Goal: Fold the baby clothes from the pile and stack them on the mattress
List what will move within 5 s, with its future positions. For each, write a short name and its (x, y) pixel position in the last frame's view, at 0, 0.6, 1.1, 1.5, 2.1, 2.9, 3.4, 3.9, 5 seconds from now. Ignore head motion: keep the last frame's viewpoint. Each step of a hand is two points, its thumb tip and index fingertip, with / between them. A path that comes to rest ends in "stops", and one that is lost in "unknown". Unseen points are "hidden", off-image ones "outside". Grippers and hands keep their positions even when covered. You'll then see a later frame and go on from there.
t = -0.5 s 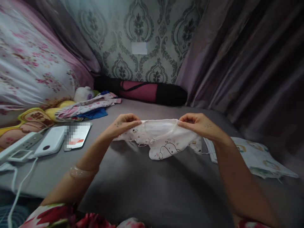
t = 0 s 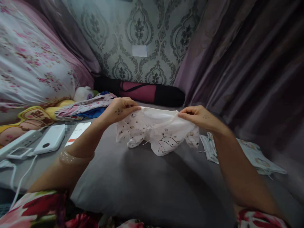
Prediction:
white printed baby shirt: (157, 130) (155, 122) (154, 124) (159, 108) (160, 114) (152, 137) (146, 156) (148, 139) (148, 133)
left hand: (141, 108)/(139, 110) (146, 99)/(143, 101) (141, 99)/(138, 100) (144, 99)/(141, 102) (143, 96)/(143, 98) (112, 95)/(115, 90) (137, 127)/(135, 130) (139, 117)/(138, 120) unknown
right hand: (179, 114)/(178, 118) (182, 110)/(182, 112) (181, 106)/(181, 109) (182, 107)/(181, 109) (182, 96)/(181, 99) (205, 107)/(200, 108) (164, 131)/(163, 133) (162, 121)/(163, 122) (173, 120)/(173, 123)

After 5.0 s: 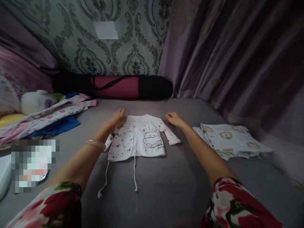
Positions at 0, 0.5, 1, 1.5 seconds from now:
right hand: (164, 116)/(164, 120) (171, 144)/(170, 139) (183, 122)/(180, 124) (185, 125)/(183, 124)

